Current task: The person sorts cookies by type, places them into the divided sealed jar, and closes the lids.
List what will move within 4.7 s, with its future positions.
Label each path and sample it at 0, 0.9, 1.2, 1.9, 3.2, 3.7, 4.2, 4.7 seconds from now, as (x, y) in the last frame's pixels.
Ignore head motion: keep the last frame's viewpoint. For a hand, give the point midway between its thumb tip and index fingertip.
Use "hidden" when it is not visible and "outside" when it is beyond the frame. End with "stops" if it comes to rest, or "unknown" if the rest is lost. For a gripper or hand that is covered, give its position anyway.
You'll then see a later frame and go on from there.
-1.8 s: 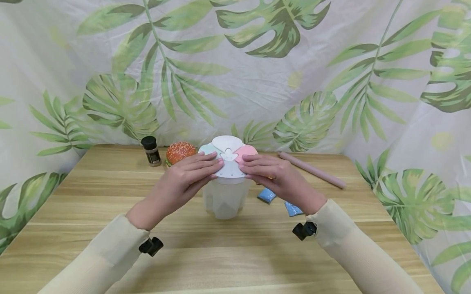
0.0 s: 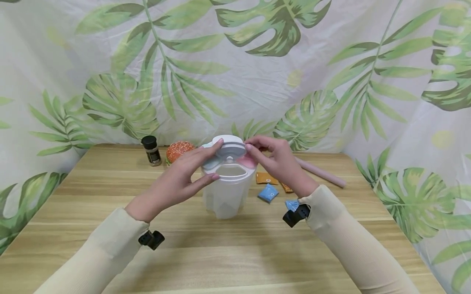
blue cookie packet: (268, 194) (268, 194) (267, 194) (267, 192) (244, 153) (224, 165) (221, 175) (225, 203)
right hand: (236, 148) (260, 183) (261, 191) (259, 188) (246, 149) (227, 167) (225, 177) (225, 179)

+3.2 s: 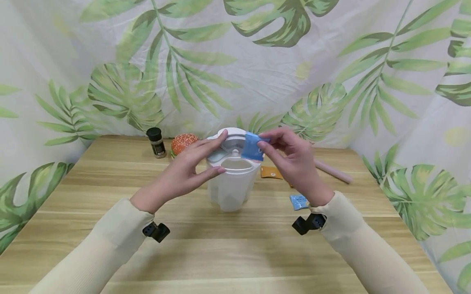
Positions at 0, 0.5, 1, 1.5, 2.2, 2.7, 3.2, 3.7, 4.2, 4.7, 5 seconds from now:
blue cookie packet: (254, 147) (234, 159) (230, 170) (234, 198) stops
blue cookie packet: (300, 202) (300, 202) (300, 202) (300, 202) (300, 202) (300, 202) (298, 199) (300, 200) (296, 196) (293, 158) (272, 148)
right hand: (252, 143) (233, 161) (231, 171) (231, 173) (258, 160) (284, 190) (283, 197) (285, 199) (282, 185) (290, 150) (272, 141)

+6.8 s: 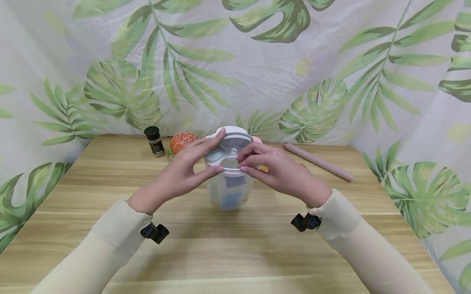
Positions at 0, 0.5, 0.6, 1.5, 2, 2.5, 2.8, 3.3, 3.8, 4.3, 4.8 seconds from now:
blue cookie packet: (320, 196) (320, 196) (320, 196) (320, 196) (320, 195) (331, 194) (320, 181) (289, 154) (250, 149) (235, 165) (233, 171)
right hand: (233, 173) (235, 167) (241, 164) (310, 184) (316, 195) (320, 187) (310, 173) (285, 150) (250, 147) (231, 165) (231, 170)

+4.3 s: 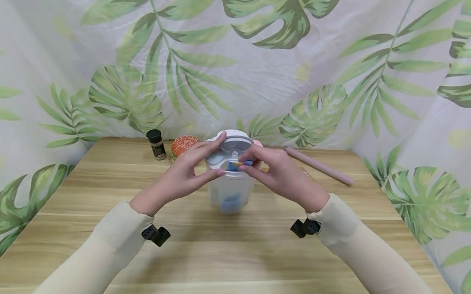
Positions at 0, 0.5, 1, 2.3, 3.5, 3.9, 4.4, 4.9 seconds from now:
blue cookie packet: (235, 167) (234, 174) (232, 194) hidden hidden hidden hidden hidden
blue cookie packet: (310, 185) (310, 185) (310, 185) (310, 185) (310, 187) (314, 189) (306, 170) (282, 149)
right hand: (232, 168) (232, 172) (232, 172) (300, 178) (298, 183) (303, 184) (298, 166) (278, 146)

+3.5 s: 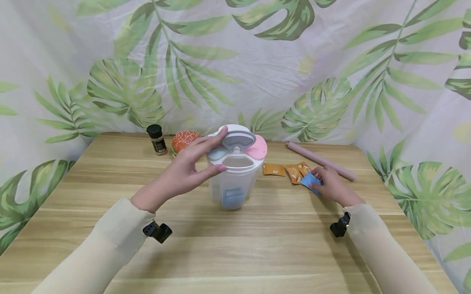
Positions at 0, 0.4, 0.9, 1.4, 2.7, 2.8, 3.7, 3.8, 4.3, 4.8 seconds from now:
blue cookie packet: (312, 183) (316, 185) (309, 165) (285, 145) (238, 169) (237, 171) (232, 196) (232, 196) hidden hidden
right hand: (300, 179) (305, 180) (300, 162) (280, 141) (238, 166) (238, 166) (244, 150) (247, 143) (241, 138) (244, 155)

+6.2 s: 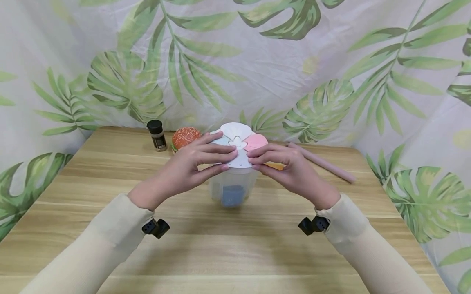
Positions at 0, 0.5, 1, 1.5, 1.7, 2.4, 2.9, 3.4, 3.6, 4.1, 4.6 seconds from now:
left hand: (223, 163) (217, 140) (192, 136) (195, 130) (196, 125) (211, 115) (217, 111) (215, 116) (219, 143) (219, 167) (217, 167)
right hand: (244, 168) (250, 147) (261, 128) (264, 133) (266, 140) (259, 170) (255, 182) (256, 176) (251, 168) (237, 168) (241, 168)

